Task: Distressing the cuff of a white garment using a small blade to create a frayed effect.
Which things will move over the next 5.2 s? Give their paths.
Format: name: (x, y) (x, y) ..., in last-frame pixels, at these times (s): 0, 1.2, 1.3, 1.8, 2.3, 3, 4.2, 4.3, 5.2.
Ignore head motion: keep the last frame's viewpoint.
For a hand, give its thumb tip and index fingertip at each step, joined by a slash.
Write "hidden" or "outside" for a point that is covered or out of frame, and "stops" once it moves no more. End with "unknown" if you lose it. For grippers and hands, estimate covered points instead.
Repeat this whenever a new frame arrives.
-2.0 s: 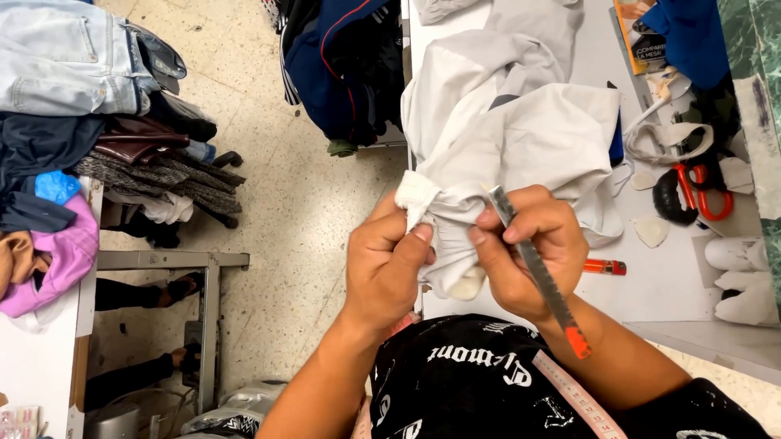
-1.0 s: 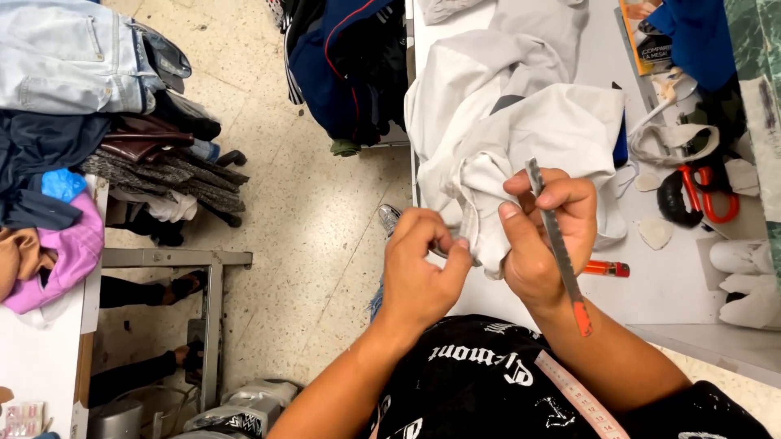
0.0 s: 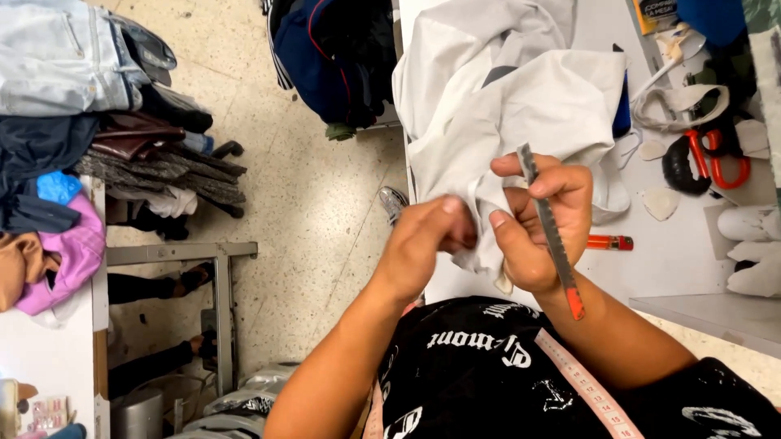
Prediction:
white garment: (503, 112) (496, 109) (495, 112) (487, 113) (486, 111) (492, 113) (493, 114) (494, 112) (504, 106)
thin metal blade with orange end: (550, 232) (548, 229) (583, 288) (553, 296) (554, 298) (563, 305) (578, 310) (580, 306) (575, 251)
left hand: (461, 205)/(468, 234) (461, 227)/(466, 238) (462, 220)/(465, 224) (464, 231)/(472, 239) (466, 246)/(474, 252) (469, 272)/(474, 282) (452, 274)/(460, 283) (457, 273)/(464, 285) (468, 224)/(459, 240)
right hand: (497, 208)/(542, 197) (501, 203)/(534, 196) (517, 252)/(542, 237) (512, 264)/(537, 254) (507, 266)/(526, 267) (529, 281)/(549, 276) (535, 282)/(535, 269) (531, 275)/(552, 262) (486, 209)/(522, 204)

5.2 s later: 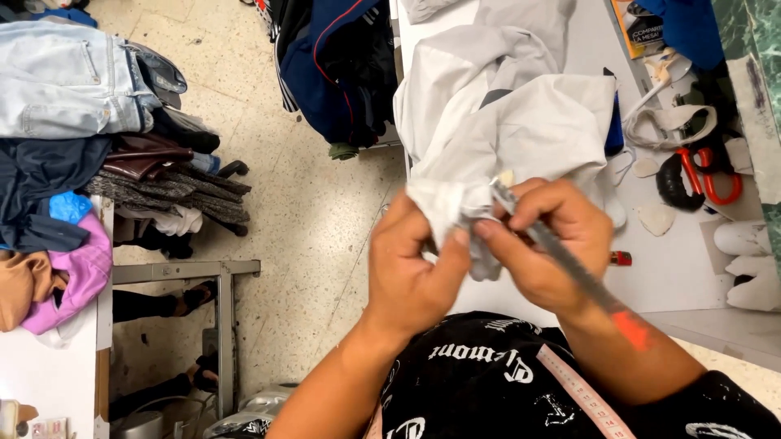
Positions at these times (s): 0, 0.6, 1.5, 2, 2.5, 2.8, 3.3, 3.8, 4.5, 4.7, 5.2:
white garment: (498, 129) (492, 135) (489, 139) (490, 139) (488, 139) (490, 140) (491, 140) (490, 139) (511, 128) (514, 131) (503, 133)
thin metal blade with orange end: (569, 265) (576, 260) (554, 316) (565, 319) (568, 320) (589, 326) (582, 328) (582, 324) (561, 264) (556, 251) (546, 261)
left hand: (466, 238)/(458, 255) (449, 237)/(462, 263) (469, 266)/(466, 289) (480, 276)/(481, 297) (478, 285)/(482, 303) (467, 292)/(478, 311) (462, 301)/(473, 316) (454, 305)/(471, 321) (457, 249)/(454, 257) (471, 231)/(450, 265) (456, 239)/(468, 268)
right hand: (483, 225)/(517, 220) (505, 214)/(532, 209) (507, 285)/(534, 283) (523, 288)/(547, 286) (521, 292)/(554, 289) (548, 301)/(581, 291) (544, 298)/(566, 294) (535, 292)/(560, 291) (482, 233)/(521, 213) (490, 201)/(520, 214) (500, 200)/(532, 229)

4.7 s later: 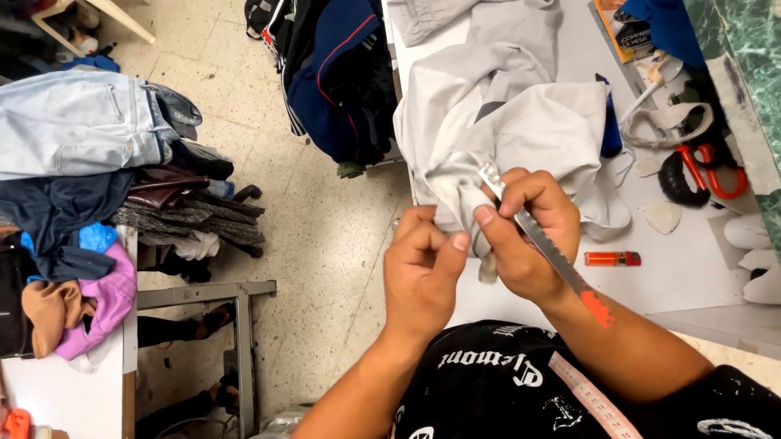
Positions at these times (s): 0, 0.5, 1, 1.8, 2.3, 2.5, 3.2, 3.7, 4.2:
white garment: (495, 137) (487, 139) (475, 144) (462, 152) (462, 151) (461, 152) (465, 155) (484, 138) (477, 146)
thin metal blade with orange end: (545, 246) (538, 258) (588, 369) (551, 325) (572, 337) (568, 340) (587, 345) (514, 220) (526, 227)
left hand: (462, 232)/(446, 267) (452, 241)/(465, 269) (456, 252)/(465, 275) (466, 288)/(473, 307) (466, 302)/(475, 320) (466, 306)/(475, 318) (446, 332)/(461, 342) (460, 219)/(447, 213) (464, 237)/(462, 263)
right hand: (479, 204)/(509, 214) (490, 202)/(522, 228) (564, 360)/(550, 334) (514, 307)/(534, 296) (536, 322)/(560, 308) (523, 311)/(547, 307) (544, 308)/(562, 312) (451, 187)/(481, 200) (460, 198)/(493, 206)

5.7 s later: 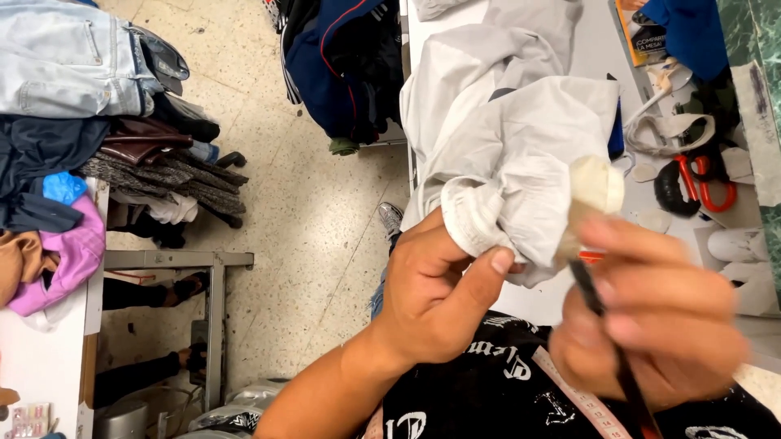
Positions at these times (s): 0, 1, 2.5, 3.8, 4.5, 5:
thin metal blade with orange end: (616, 354) (585, 321) (605, 331) (657, 301) (592, 313) (615, 325)
left hand: (501, 254)/(516, 261) (500, 264)/(513, 278) (500, 296)/(512, 304) (484, 213)/(499, 200) (497, 256)/(500, 242) (493, 279)/(503, 261)
right hand: (582, 335)/(622, 329) (533, 284)/(564, 285) (564, 305)/(591, 297) (571, 244)/(588, 249) (529, 269)/(566, 265) (562, 288)/(602, 283)

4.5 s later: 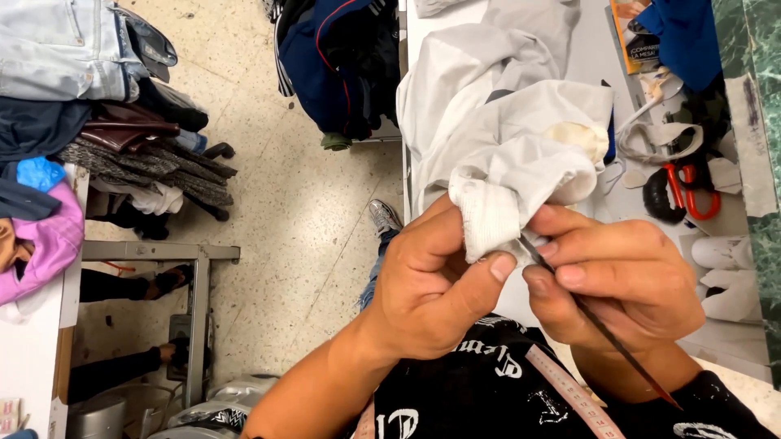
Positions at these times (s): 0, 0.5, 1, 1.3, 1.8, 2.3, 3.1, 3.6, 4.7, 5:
white garment: (498, 134) (502, 135) (504, 135) (507, 134) (517, 125) (506, 133) (507, 131) (507, 132) (508, 128) (500, 131)
thin metal blade with orange end: (596, 321) (619, 333) (634, 343) (623, 346) (564, 243) (572, 238) (579, 331) (619, 334) (552, 227) (571, 219)
left hand: (505, 261)/(507, 247) (500, 284)/(509, 266) (498, 303)/(506, 285) (498, 306)/(506, 288) (468, 203)/(472, 197) (461, 214)/(465, 240) (500, 273)/(506, 269) (497, 301)/(507, 292) (501, 266)/(481, 255) (438, 240)/(439, 232)
right hand: (532, 274)/(571, 271) (566, 295)/(606, 291) (583, 307)/(624, 302) (560, 302)/(593, 298) (490, 196)/(525, 196) (495, 184)/(532, 198) (523, 293)/(563, 294) (564, 302)/(603, 294) (493, 172)/(526, 184) (498, 172)/(528, 176)

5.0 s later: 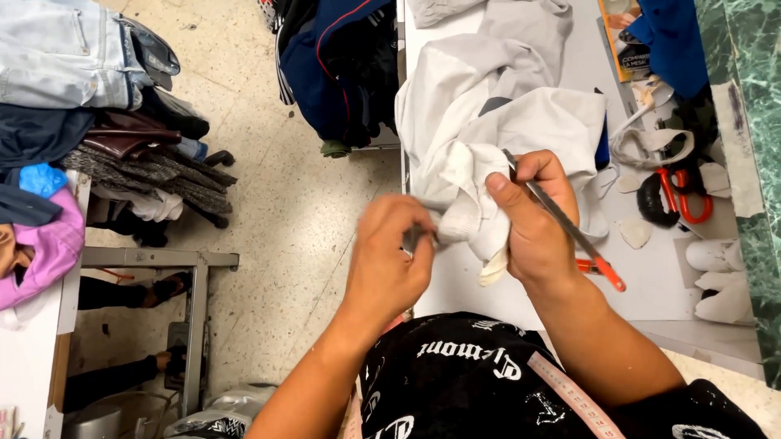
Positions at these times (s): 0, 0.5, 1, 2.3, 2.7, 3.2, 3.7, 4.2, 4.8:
thin metal blade with orange end: (564, 221) (566, 242) (544, 250) (553, 327) (572, 342) (585, 350) (583, 345) (525, 221) (539, 244)
left hand: (434, 242)/(436, 234) (454, 205)/(459, 231) (438, 225)/(441, 253) (485, 273)/(497, 292) (481, 290)/(493, 315) (476, 304)/(490, 330) (457, 310)/(469, 337) (465, 219)/(452, 209) (451, 213)/(459, 230)
right hand: (492, 176)/(522, 180) (501, 183)/(532, 199) (475, 193)/(513, 215) (512, 292)/(539, 292) (536, 315)/(564, 305) (552, 317)/(586, 319) (555, 320)/(579, 313) (477, 174)/(499, 187) (473, 199)/(497, 207)

